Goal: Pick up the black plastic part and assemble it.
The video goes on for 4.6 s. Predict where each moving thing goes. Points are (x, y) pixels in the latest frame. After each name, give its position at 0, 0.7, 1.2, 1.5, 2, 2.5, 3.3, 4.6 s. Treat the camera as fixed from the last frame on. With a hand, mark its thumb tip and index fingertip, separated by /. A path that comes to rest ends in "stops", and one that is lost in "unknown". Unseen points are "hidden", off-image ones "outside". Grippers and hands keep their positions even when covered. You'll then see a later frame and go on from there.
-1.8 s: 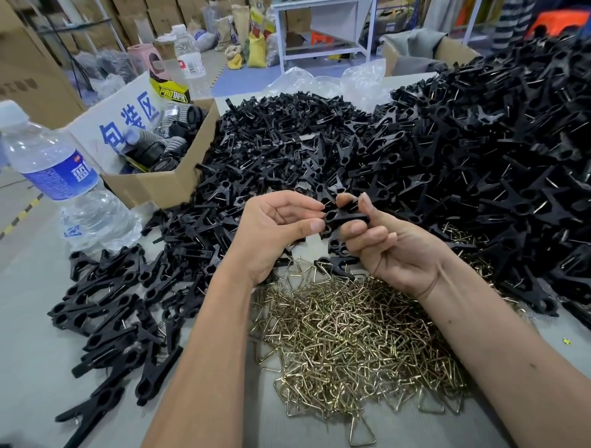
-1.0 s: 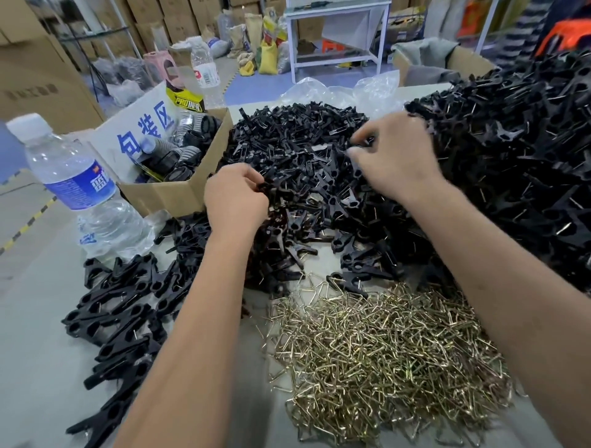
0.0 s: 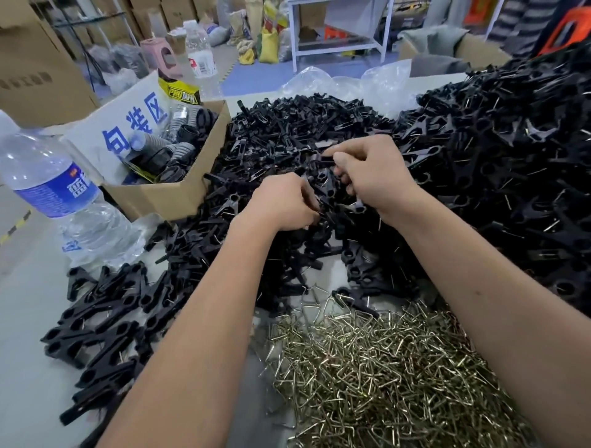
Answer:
black plastic clamp half: (322, 162) (353, 233) (354, 233) (352, 235) (353, 236) (310, 219) (356, 245) (356, 240)
black plastic clamp half: (317, 209) (341, 229) (342, 236) (341, 235) (345, 236) hidden hidden hidden
left hand: (314, 217)/(315, 214) (328, 234)/(338, 224) (335, 249)/(336, 236) (336, 249)/(334, 231) (344, 248)/(338, 232) (317, 236)/(293, 219) (349, 266)/(342, 240) (348, 258)/(341, 234)
right hand: (342, 156)/(326, 160) (357, 237)/(357, 237) (364, 236)/(359, 236) (360, 240)/(354, 239) (360, 242)/(354, 239) (330, 288)/(337, 288) (381, 225)/(379, 235) (379, 227)/(381, 233)

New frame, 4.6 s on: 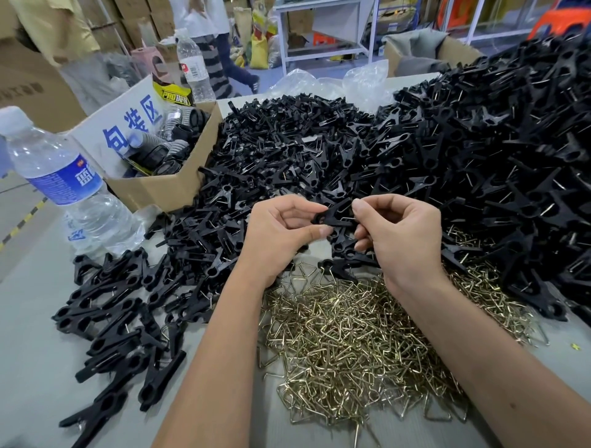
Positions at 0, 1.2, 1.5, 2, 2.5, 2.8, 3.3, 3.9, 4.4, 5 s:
black plastic clamp half: (336, 216) (341, 220) (347, 215) (346, 207) hidden hidden hidden hidden hidden hidden
black plastic clamp half: hidden hidden hidden hidden hidden hidden hidden (312, 179) (341, 201) (345, 202)
black plastic clamp half: hidden hidden hidden hidden hidden hidden (272, 205) (298, 169) (327, 200) (335, 202)
left hand: (329, 233)/(323, 212) (327, 235)/(308, 209) (325, 228)/(310, 210) (322, 216)/(305, 203) (256, 198)/(274, 190) (263, 197)/(274, 189) (262, 204)/(267, 200) (291, 181)/(302, 177) (327, 221)/(319, 199) (335, 225)/(333, 209)
right hand: (355, 203)/(357, 208) (353, 209)/(328, 207) (362, 202)/(334, 200) (362, 201)/(342, 196) (305, 170)/(291, 170) (289, 210)/(284, 196) (285, 220)/(296, 210) (320, 165)/(306, 169) (347, 214)/(346, 186) (349, 218)/(349, 205)

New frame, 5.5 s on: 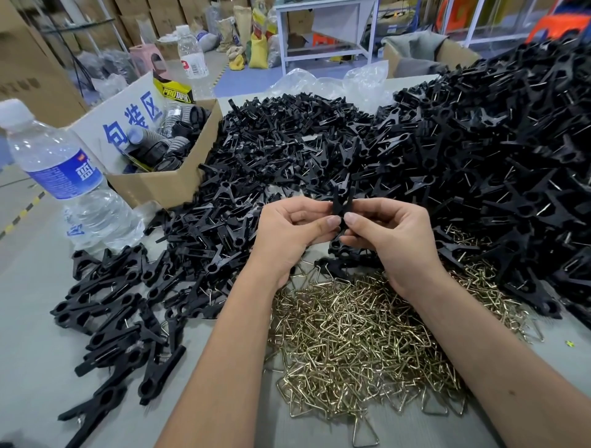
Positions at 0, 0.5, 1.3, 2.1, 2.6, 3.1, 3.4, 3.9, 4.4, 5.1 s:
black plastic clamp half: (343, 200) (330, 198) (277, 176) (323, 219) (330, 218) (325, 216) (331, 226) (340, 218) (344, 217) (347, 212)
left hand: (338, 224)/(337, 207) (330, 231)/(329, 204) (286, 196)/(277, 177) (321, 238)/(313, 215) (326, 236)/(318, 214) (322, 235)/(315, 210) (326, 240)/(296, 207) (321, 231)/(300, 215) (325, 230)/(312, 214) (324, 224)/(308, 215)
right hand: (346, 217)/(348, 208) (319, 218)/(328, 226) (306, 238)/(305, 244) (347, 212)/(346, 208) (349, 211)/(350, 210) (338, 217)/(344, 205) (343, 224)/(311, 214) (353, 212)/(333, 201) (357, 210)/(345, 203) (358, 207)/(341, 198)

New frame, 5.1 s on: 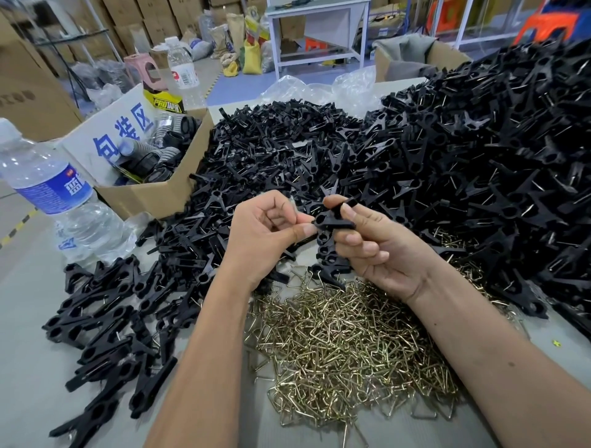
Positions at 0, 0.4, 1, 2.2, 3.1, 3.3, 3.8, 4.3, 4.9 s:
black plastic clamp half: hidden hidden hidden (324, 187) (331, 215) (331, 214) (334, 210) (335, 211) (294, 182)
black plastic clamp half: hidden hidden hidden (313, 216) (320, 210) (320, 210) (322, 207) (329, 205) hidden
left hand: (312, 231)/(296, 223) (253, 180)/(251, 173) (276, 209)/(278, 197) (304, 223)/(316, 204) (312, 219)/(312, 211) (313, 222)/(313, 214) (310, 222)/(312, 213) (322, 228)/(323, 213) (282, 200)/(280, 183)
right hand: (343, 214)/(326, 205) (367, 131)/(386, 100) (295, 205)/(296, 185) (316, 203)/(314, 194) (325, 230)/(326, 208) (325, 228)/(326, 209) (328, 226)/(331, 198) (331, 224)/(333, 201) (299, 234)/(307, 240)

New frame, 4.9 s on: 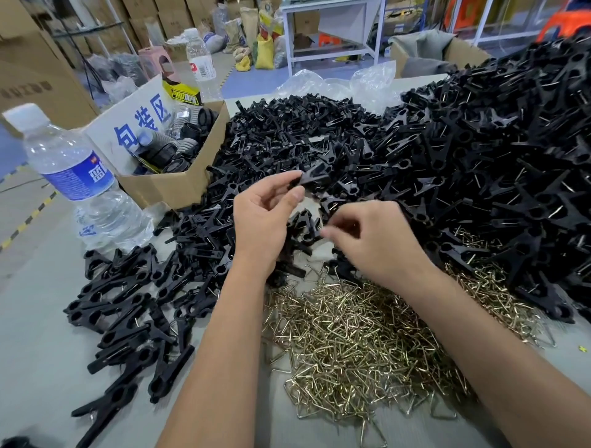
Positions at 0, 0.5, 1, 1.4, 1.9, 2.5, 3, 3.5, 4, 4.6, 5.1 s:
black plastic clamp half: (314, 176) (309, 173) (327, 197) (340, 210) (344, 205) (345, 205) (354, 206) hidden hidden hidden hidden
brass wire spring: hidden (316, 260) (358, 215) (352, 216) hidden hidden hidden hidden hidden hidden hidden
left hand: (301, 193)/(300, 176) (295, 189)/(294, 175) (310, 208)/(314, 186) (324, 220)/(330, 197) (329, 218)/(333, 195) (335, 221)/(332, 197) (330, 217)/(327, 200) (330, 230)/(322, 209) (291, 216)/(293, 216) (249, 186)/(266, 180) (271, 200)/(282, 187)
right hand: (318, 228)/(326, 234) (315, 250)/(318, 258) (361, 207)/(355, 205) (353, 207)/(376, 209) (358, 194)/(354, 211) (361, 205)/(339, 190) (370, 206)/(356, 190) (402, 126)/(422, 104) (324, 219)/(307, 204) (324, 194)/(339, 196) (328, 182)/(343, 187)

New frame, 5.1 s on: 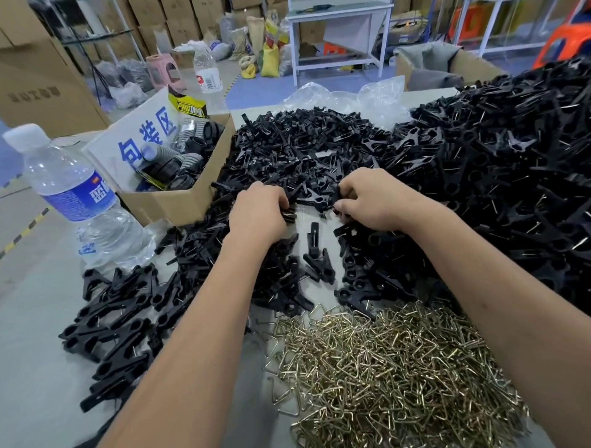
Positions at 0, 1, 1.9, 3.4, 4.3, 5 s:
black plastic clamp half: (339, 196) (346, 230) (356, 243) (358, 245) (355, 241) (360, 243)
black plastic clamp half: (287, 213) (327, 221) (341, 227) (337, 244) (346, 236) (352, 235)
left hand: (276, 219)/(288, 205) (321, 216)/(337, 215) (329, 227)/(339, 235) (334, 236)/(340, 238) (347, 251)/(341, 240) (348, 248)/(344, 238)
right hand: (337, 203)/(352, 208) (349, 243)/(353, 231) (356, 250)/(355, 239) (360, 251)/(372, 238) (358, 248)/(367, 241) (374, 236)/(354, 221)

